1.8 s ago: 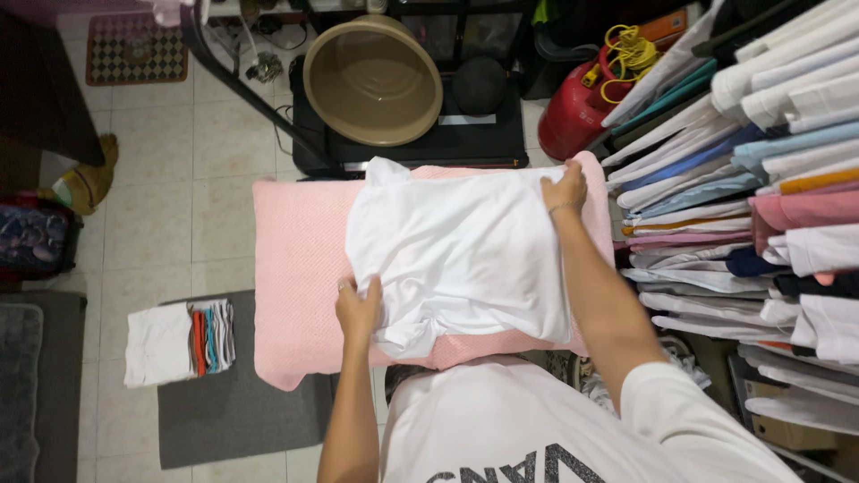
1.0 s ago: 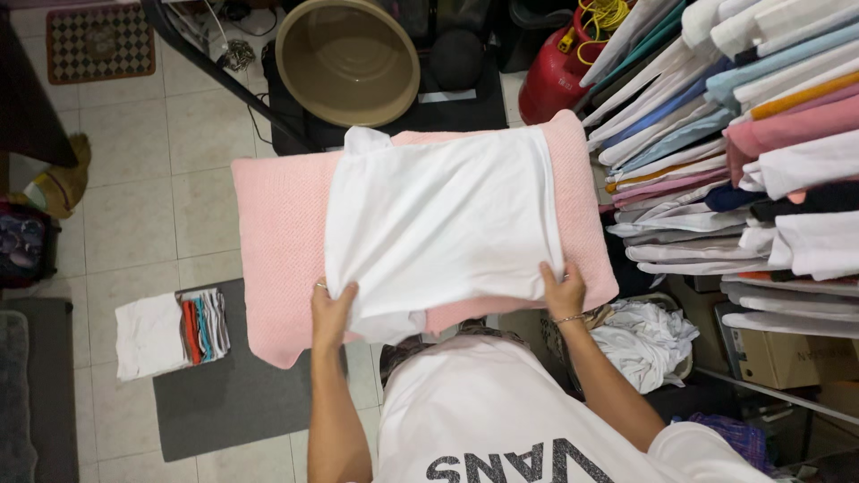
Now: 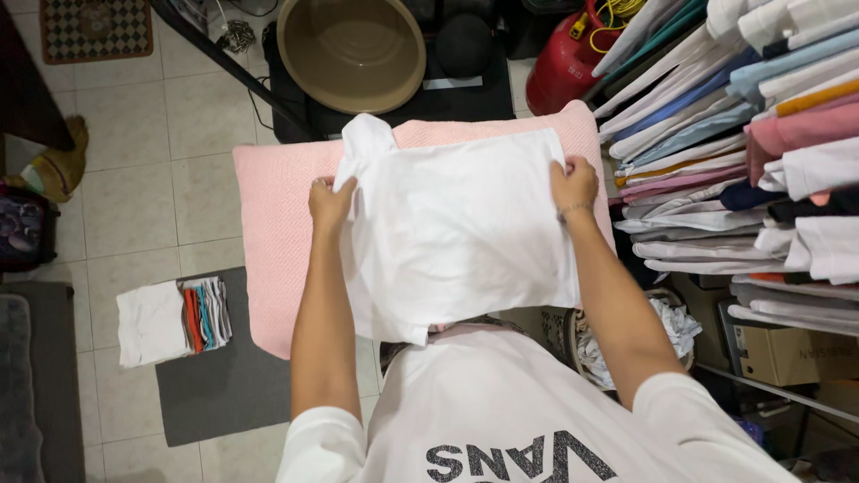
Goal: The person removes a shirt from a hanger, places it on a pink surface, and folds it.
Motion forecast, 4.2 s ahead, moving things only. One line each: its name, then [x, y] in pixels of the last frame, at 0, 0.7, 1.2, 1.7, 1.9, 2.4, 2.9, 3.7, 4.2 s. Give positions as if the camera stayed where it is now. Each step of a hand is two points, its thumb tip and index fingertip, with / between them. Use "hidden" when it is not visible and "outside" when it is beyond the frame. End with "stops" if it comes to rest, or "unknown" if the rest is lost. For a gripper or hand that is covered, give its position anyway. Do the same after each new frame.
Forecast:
white T-shirt with teal print: [456, 231] [452, 220] [445, 220] [450, 218] [445, 210] [476, 228] [466, 208] [459, 212] [475, 211]
left hand: [353, 179]/[335, 182] [346, 134]/[335, 138] [323, 166]/[337, 178] [315, 179]/[297, 176] [418, 139]/[412, 130] [549, 131]/[548, 129] [534, 119]/[538, 120] [527, 105]/[529, 102] [543, 101]/[551, 96]
right hand: [553, 162]/[567, 159] [541, 120]/[552, 121] [538, 140]/[550, 139] [568, 165]/[571, 165] [573, 230]/[581, 233] [555, 283]/[563, 292] [554, 287]/[558, 288] [571, 293]/[572, 299] [578, 292]/[583, 301]

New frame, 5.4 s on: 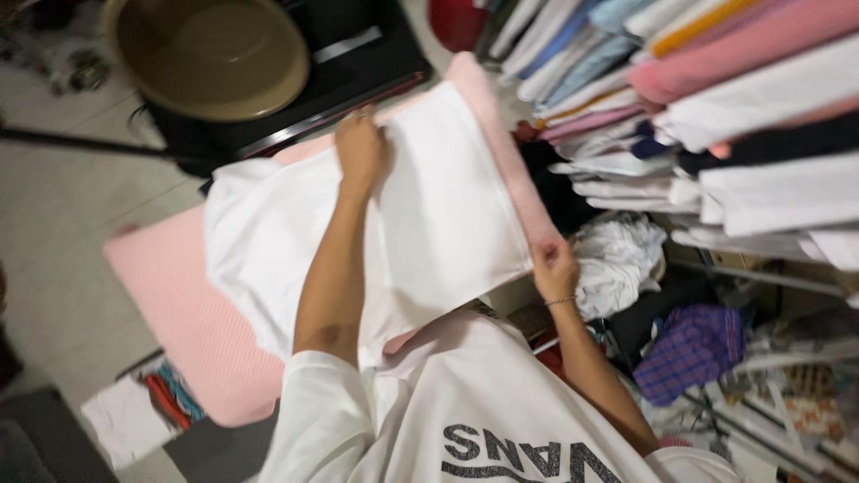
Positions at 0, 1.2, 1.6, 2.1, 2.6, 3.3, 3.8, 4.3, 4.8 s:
white T-shirt with teal print: [383, 225] [384, 243] [381, 237] [364, 247] [363, 265] [383, 251] [373, 257] [368, 268] [368, 282]
left hand: [383, 135]/[372, 108] [276, 184]/[273, 172] [273, 177]/[266, 163] [345, 207]/[316, 184] [319, 275]/[293, 253] [413, 356]/[412, 365] [386, 346]/[393, 358] [381, 365]/[383, 368] [417, 369]/[420, 386]
right hand: [537, 243]/[547, 241] [452, 96]/[460, 102] [442, 96]/[452, 95] [378, 190]/[378, 156] [468, 183]/[483, 150] [532, 262]/[541, 262] [530, 278]/[526, 278] [534, 284]/[533, 284] [524, 281]/[545, 282]

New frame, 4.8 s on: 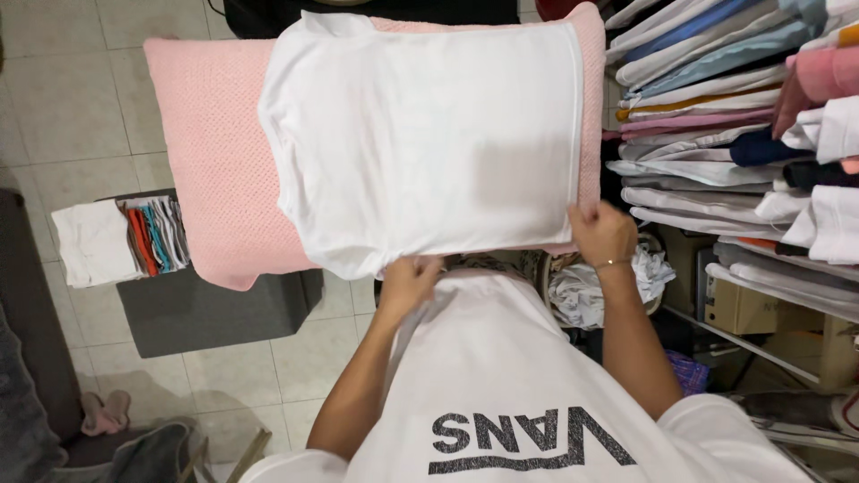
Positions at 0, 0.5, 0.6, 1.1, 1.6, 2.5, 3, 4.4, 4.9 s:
white T-shirt with teal print: [427, 142] [435, 132] [435, 132] [435, 132] [435, 132] [435, 132] [437, 126] [446, 142] [434, 144]
left hand: [435, 253]/[429, 273] [469, 131]/[454, 87] [465, 111]/[446, 67] [435, 55]/[423, 19] [381, 111]/[364, 74] [356, 209]/[331, 188] [285, 180]/[282, 184] [300, 52]/[294, 59] [302, 61]/[296, 66]
right hand: [570, 209]/[587, 219] [486, 124]/[499, 81] [503, 96]/[520, 53] [504, 56]/[514, 25] [580, 71]/[613, 47] [546, 188]/[576, 168] [349, 227]/[335, 195] [308, 132]/[306, 117] [355, 22]/[377, 21]

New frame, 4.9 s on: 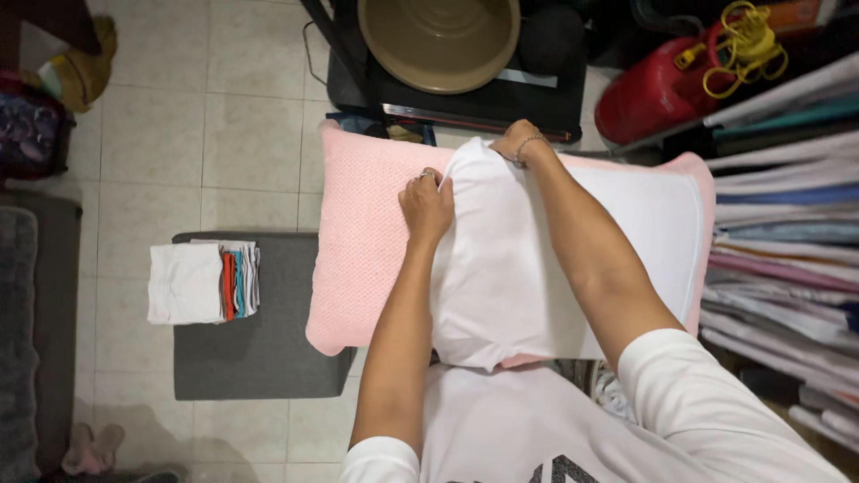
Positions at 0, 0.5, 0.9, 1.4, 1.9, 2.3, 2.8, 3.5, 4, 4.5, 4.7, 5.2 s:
white T-shirt with teal print: [544, 262] [553, 249] [566, 257] [562, 255] [564, 257] [554, 260] [547, 244] [551, 244] [558, 248] [558, 246] [556, 247] [555, 253]
left hand: [449, 181]/[441, 183] [442, 179]/[433, 182] [479, 112]/[465, 94] [490, 85]/[492, 78] [476, 78]/[486, 76] [464, 98]/[466, 92] [443, 180]/[428, 183] [439, 177]/[430, 182] [445, 165]/[437, 176] [445, 166]/[435, 177] [443, 168]/[433, 177] [436, 173]/[426, 183]
right hand: [490, 148]/[505, 147] [515, 103]/[515, 73] [515, 100]/[516, 88] [521, 113]/[523, 97] [539, 115]/[535, 109] [530, 123]/[536, 125] [487, 129]/[486, 122] [465, 128]/[464, 125] [491, 115]/[491, 111] [491, 108]/[487, 109] [498, 108]/[495, 105] [474, 94]/[482, 89]

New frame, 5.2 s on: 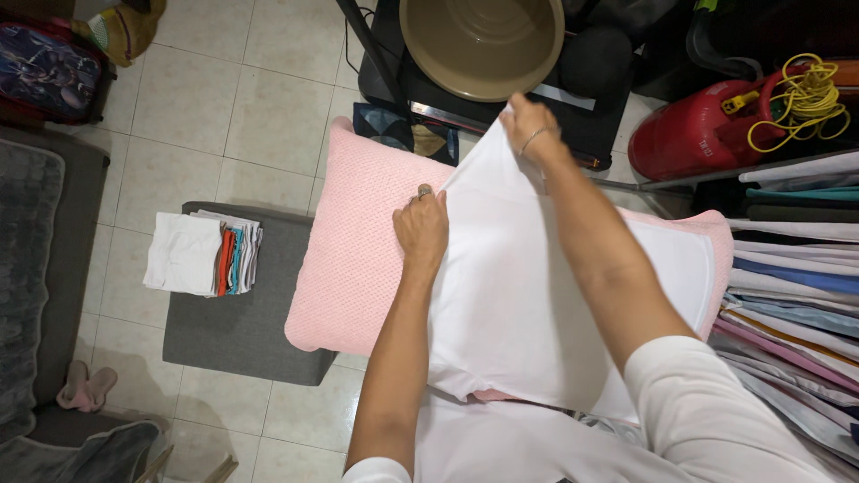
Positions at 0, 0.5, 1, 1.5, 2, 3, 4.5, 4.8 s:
white T-shirt with teal print: [553, 298] [563, 304] [563, 304] [563, 304] [574, 304] [563, 279] [546, 291] [576, 334]
left hand: [443, 193]/[430, 201] [430, 211]/[416, 217] [442, 220]/[429, 220] [435, 325]/[421, 322] [440, 353]/[433, 357] [433, 332]/[425, 332] [394, 355]/[391, 353] [472, 335]/[462, 307]
right hand: [503, 115]/[513, 110] [543, 109]/[551, 110] [428, 322]/[438, 281] [458, 374]/[476, 343] [465, 383]/[459, 369] [416, 290]/[409, 281] [460, 389]/[466, 399] [499, 370]/[509, 349]

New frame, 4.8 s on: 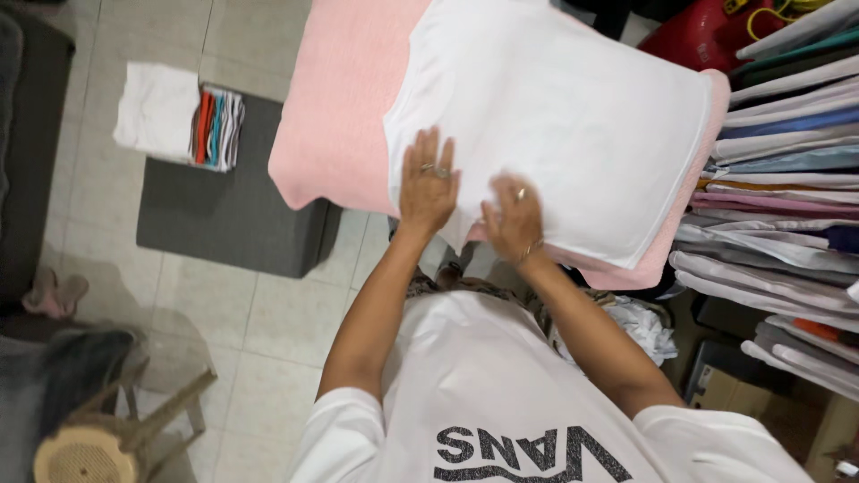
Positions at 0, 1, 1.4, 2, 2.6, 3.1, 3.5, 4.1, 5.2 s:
white T-shirt with teal print: [540, 131] [540, 131] [540, 131] [540, 131] [556, 155] [558, 159] [576, 162] [577, 140] [572, 131]
left hand: [456, 174]/[446, 138] [538, 87]/[539, 45] [445, 69]/[426, 30] [435, 181]/[414, 142] [426, 237]/[401, 226] [412, 261]/[395, 238] [420, 209]/[421, 204] [459, 67]/[470, 59] [407, 150]/[400, 153]
right hand: [484, 204]/[493, 183] [629, 113]/[651, 91] [677, 162]/[720, 151] [585, 238]/[621, 216] [623, 294]/[644, 269] [640, 290]/[640, 276] [677, 276]/[669, 267] [692, 203]/[685, 206] [671, 233]/[662, 240]

